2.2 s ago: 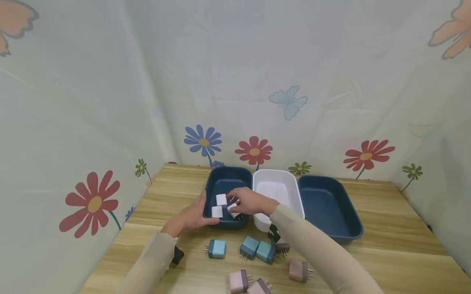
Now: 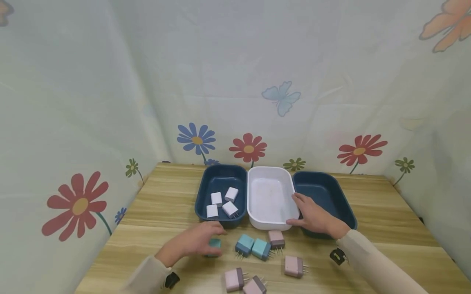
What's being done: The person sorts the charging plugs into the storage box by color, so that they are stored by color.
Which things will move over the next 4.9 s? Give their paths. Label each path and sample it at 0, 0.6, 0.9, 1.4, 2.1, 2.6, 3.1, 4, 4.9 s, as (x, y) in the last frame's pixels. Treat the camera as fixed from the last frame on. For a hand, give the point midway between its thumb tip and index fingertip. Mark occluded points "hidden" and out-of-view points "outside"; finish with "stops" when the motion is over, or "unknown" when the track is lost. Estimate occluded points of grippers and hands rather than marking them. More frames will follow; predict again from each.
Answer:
teal charging plug: (214, 246) (213, 247) (213, 247) (214, 247) (218, 244) (227, 238) (234, 227) (251, 211) (258, 205)
left hand: (219, 241) (215, 244) (213, 246) (213, 247) (217, 243) (226, 237) (234, 228) (250, 210) (255, 205)

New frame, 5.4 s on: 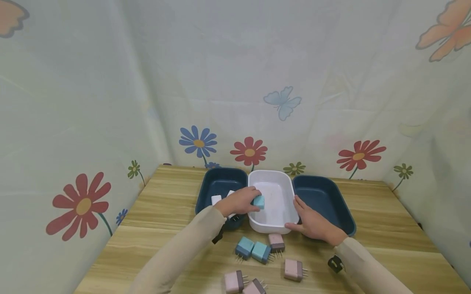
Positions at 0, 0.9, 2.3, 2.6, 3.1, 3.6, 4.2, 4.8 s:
teal charging plug: (258, 202) (262, 197) (262, 196) stops
left hand: (256, 201) (260, 197) (258, 195) (257, 192) (254, 195) (253, 212) (250, 234) (247, 242)

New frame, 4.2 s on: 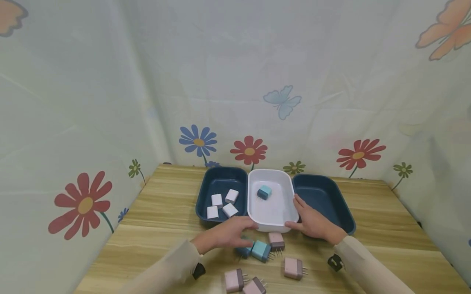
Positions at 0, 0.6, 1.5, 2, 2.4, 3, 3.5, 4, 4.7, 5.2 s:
teal charging plug: (244, 249) (246, 244) (245, 245) (244, 243) (246, 240) (251, 225) (257, 213) (261, 210) (259, 204) (259, 201)
left hand: (250, 233) (247, 241) (242, 243) (242, 242) (244, 239) (250, 224) (255, 211) (258, 206) (256, 201) (257, 200)

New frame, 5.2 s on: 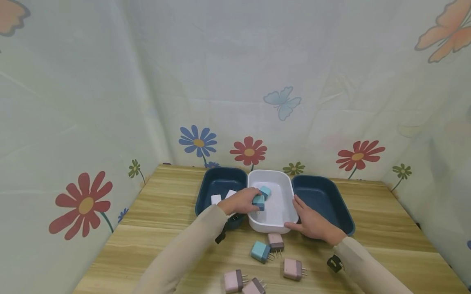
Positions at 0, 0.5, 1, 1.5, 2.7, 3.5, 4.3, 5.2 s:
teal charging plug: (261, 252) (261, 252) (261, 252) (261, 252) (261, 252) (261, 252) (259, 252) (253, 245)
left hand: (256, 200) (257, 200) (254, 197) (255, 203) (256, 240) (257, 247) (255, 250) (248, 243)

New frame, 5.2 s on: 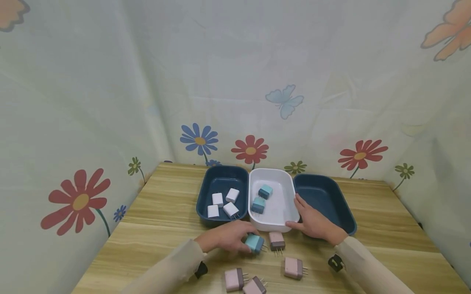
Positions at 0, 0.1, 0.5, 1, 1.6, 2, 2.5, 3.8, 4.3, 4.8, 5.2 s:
teal charging plug: (255, 243) (254, 242) (253, 236) (253, 226) (255, 215) (255, 214) (259, 213) (267, 212) (268, 213) (269, 214) (266, 217)
left hand: (250, 241) (249, 240) (250, 234) (249, 223) (251, 215) (251, 213) (255, 212) (263, 210) (264, 210) (264, 210) (257, 207)

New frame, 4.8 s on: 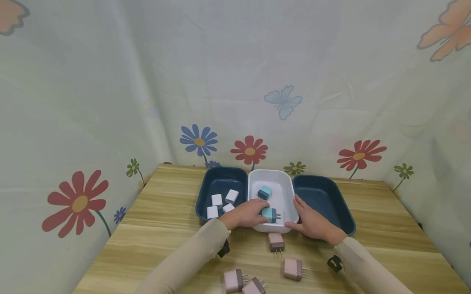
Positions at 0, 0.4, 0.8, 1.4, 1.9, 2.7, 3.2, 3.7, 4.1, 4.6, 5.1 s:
pink charging plug: (233, 280) (233, 280) (233, 280) (233, 280) (233, 280) (234, 279) (234, 280) (234, 268) (238, 255) (257, 235) (279, 218)
left hand: (264, 211) (256, 208) (251, 217) (243, 241) (234, 263) (229, 272) (230, 274) (229, 264) (234, 252) (253, 232) (275, 217)
right hand: (283, 209) (283, 209) (283, 209) (296, 206) (321, 209) (331, 216) stops

